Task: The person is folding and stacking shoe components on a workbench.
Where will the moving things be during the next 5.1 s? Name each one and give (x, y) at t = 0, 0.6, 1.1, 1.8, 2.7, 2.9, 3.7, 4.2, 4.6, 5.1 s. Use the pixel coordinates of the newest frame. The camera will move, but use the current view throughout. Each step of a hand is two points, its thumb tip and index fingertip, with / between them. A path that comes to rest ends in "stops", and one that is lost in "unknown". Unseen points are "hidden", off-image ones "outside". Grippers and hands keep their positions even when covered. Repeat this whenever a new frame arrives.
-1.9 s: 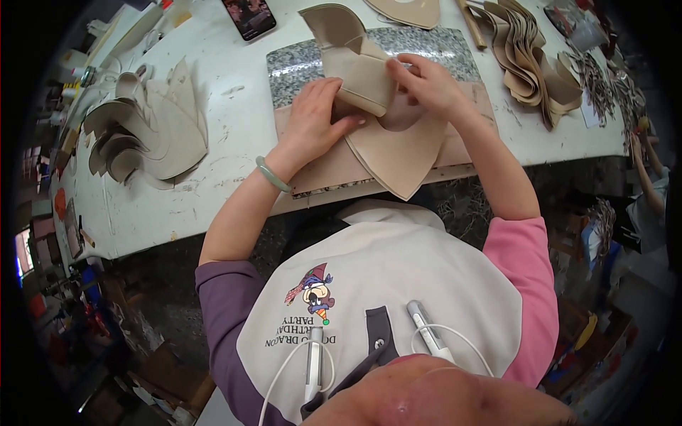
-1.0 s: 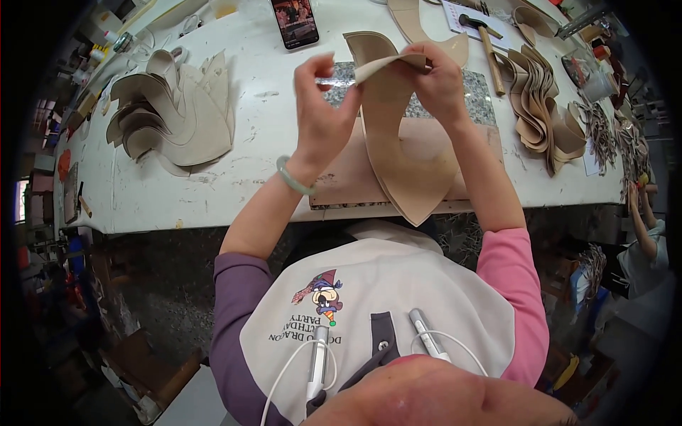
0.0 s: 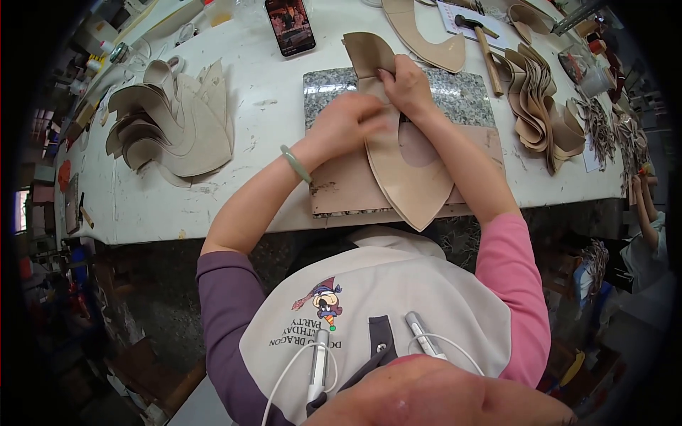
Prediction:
tan shoe upper with lining: (389, 158) (385, 139) (386, 138) (367, 124) (407, 27) stops
pale beige shoe lining: hidden hidden hidden hidden (194, 139) (178, 163) (388, 129) (386, 182) stops
tan leather shoe upper: hidden hidden hidden hidden hidden hidden (577, 117) (554, 54) (510, 101) (477, 45)
left hand: (383, 124)/(372, 90) (357, 77)/(359, 69) (321, 53)/(322, 45) (333, 91)/(326, 77) (195, 176)/(183, 158) (168, 166)/(162, 158) (430, 174)/(450, 150) (550, 95)/(533, 72) (515, 76)/(518, 68) (491, 86)/(487, 70)
right hand: (382, 72)/(390, 64) (371, 67)/(374, 64) (366, 71)/(366, 72) (376, 109)/(370, 104) (542, 78)/(549, 76) (592, 125)/(594, 126) (581, 96)/(576, 85) (552, 20)/(532, 5) (527, 47)/(514, 31) (518, 12)/outside

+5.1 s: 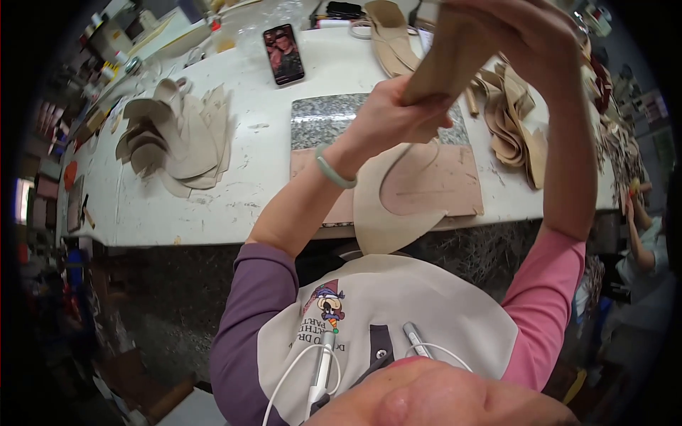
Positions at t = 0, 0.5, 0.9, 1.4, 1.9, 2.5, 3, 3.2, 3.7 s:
pale beige shoe lining: (369, 202) (369, 202) (387, 155) (373, 109) (373, 109) (373, 109) (373, 109) (373, 109) hidden
tan leather shoe upper: (442, 69) (359, 103) (240, 103) (281, 184) (384, 160) (391, 190) (392, 192) (394, 185) (382, 161)
left hand: (450, 102)/(449, 90) (329, 58)/(355, 62) (216, 109)/(231, 86) (229, 163)/(247, 128) (368, 153)/(372, 113) (371, 184)/(369, 168) (374, 187)/(373, 167) (375, 185)/(379, 158) (374, 185)/(370, 152)
right hand: (483, 34)/(471, 19) (457, 156)/(411, 131) (357, 213)/(356, 179) (347, 175)/(330, 162) (424, 171)/(420, 169) (418, 207)/(423, 196) (432, 195)/(444, 180) (419, 142)/(427, 136) (381, 95)/(381, 93)

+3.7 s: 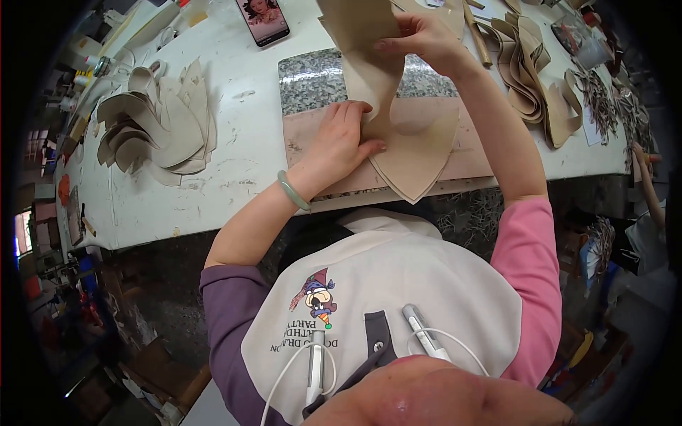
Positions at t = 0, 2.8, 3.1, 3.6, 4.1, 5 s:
tan leather shoe upper: (384, 117) (352, 75) outside (409, 5) stops
pale beige shoe lining: hidden hidden (185, 109) (174, 133) (180, 102) (341, 81)
tan leather shoe upper: hidden hidden hidden (538, 67) (550, 93) (447, 117)
left hand: (377, 144)/(368, 108) (242, 11)/outside (213, 108)/(184, 94) (183, 157)/(162, 146) (166, 143)/(154, 129) (435, 108)/(445, 106)
right hand: (374, 42)/(374, 41) (363, 50)/(353, 41) outside (446, 19)/(450, 6) (549, 72)/(548, 74) (459, 126)/(452, 110)

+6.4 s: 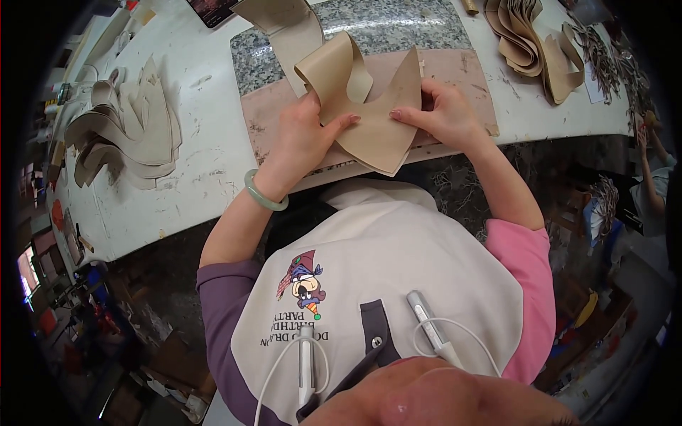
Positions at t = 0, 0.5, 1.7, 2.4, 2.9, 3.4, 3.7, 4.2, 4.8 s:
pale beige shoe lining: (296, 45) (296, 45) (296, 45) (296, 45) (296, 45) outside outside outside outside
tan leather shoe upper: (368, 122) (374, 122) (381, 119) (329, 88) (312, 82) (316, 79) (315, 85) (316, 65) (335, 82)
left hand: (350, 120)/(332, 100) (351, 114)/(340, 87) (337, 128)/(339, 98) (265, 35)/(277, 9) (282, 18)/outside (290, 9)/outside (276, 12)/outside (348, 115)/(346, 85) (341, 102)/(320, 41)
right hand: (397, 113)/(402, 101) (407, 61)/(419, 47) (409, 152)/(397, 127) (359, 101)/(350, 70) outside outside outside outside (304, 2)/outside

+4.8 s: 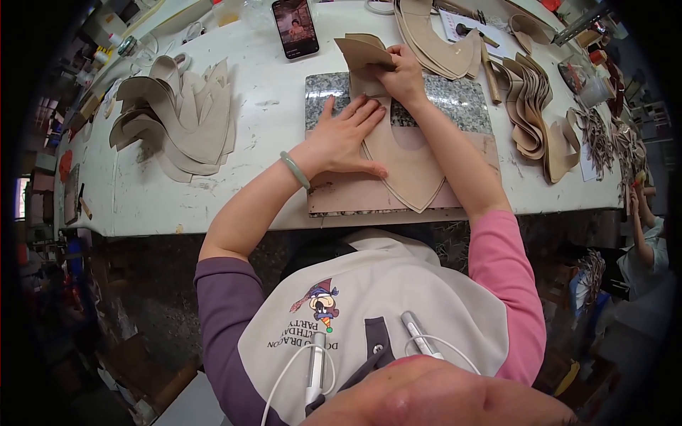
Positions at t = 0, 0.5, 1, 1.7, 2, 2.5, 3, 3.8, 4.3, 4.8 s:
pale beige shoe lining: (350, 50) (352, 52) (350, 49) (349, 20) (334, 34) (296, 76) hidden hidden hidden hidden
tan leather shoe upper: (384, 144) (383, 146) (378, 143) (374, 137) (367, 143) (345, 156) (363, 172) (386, 165) (378, 149) (420, 22)
left hand: (385, 161)/(379, 106) (380, 125)/(370, 85) (371, 102)/(363, 77) (331, 57)/(324, 52) (315, 72)/(308, 67) (305, 95)/(307, 88) (329, 119)/(331, 108) (361, 102)/(361, 108) (342, 80)/(343, 88) (214, 153)/(192, 133)
right hand: (372, 67)/(373, 59) (372, 66)/(373, 60) (376, 64)/(376, 58) (351, 86)/(357, 76) (345, 81)/(346, 76) (333, 92)/(326, 82) (334, 108)/(316, 96) (367, 73)/(362, 64) (379, 103)/(373, 96) (427, 3)/(437, 9)

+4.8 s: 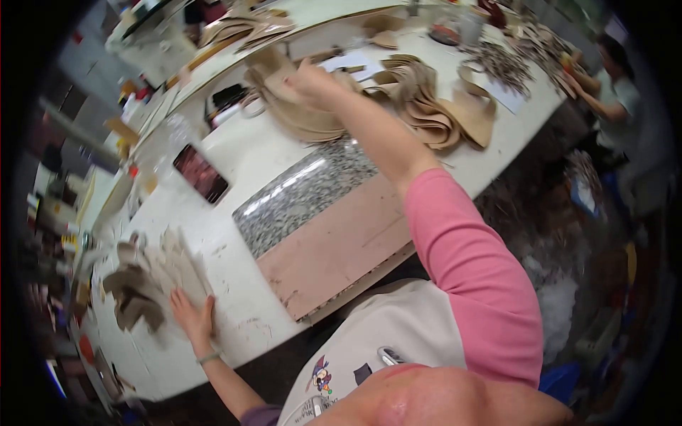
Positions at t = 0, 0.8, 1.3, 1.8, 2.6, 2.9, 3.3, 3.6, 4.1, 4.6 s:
tan leather shoe upper: (290, 106) (324, 105) stops
pale beige shoe lining: (179, 277) (250, 219) (322, 230) (366, 276) stops
tan leather shoe upper: hidden hidden (446, 99) (396, 111) (358, 246) (372, 247) (376, 250) (374, 249) (367, 242) (363, 237)
left hand: (205, 296)/(180, 287) (240, 233)/(235, 217) (351, 252)/(351, 229) (388, 196)/(377, 166) (346, 231)/(344, 196) (360, 241)/(353, 218) (360, 251)/(349, 246) (361, 253)/(348, 244) (360, 248)/(333, 212) (353, 239)/(330, 208)
right hand: (290, 78)/(303, 75) (465, 88)/(467, 90) (438, 86)/(441, 93) (391, 101)/(389, 97) (389, 188)/(377, 205) (405, 239)/(402, 225) (408, 241)/(405, 228) (407, 243)/(405, 229) (404, 198)/(404, 178) (307, 163)/(303, 171)

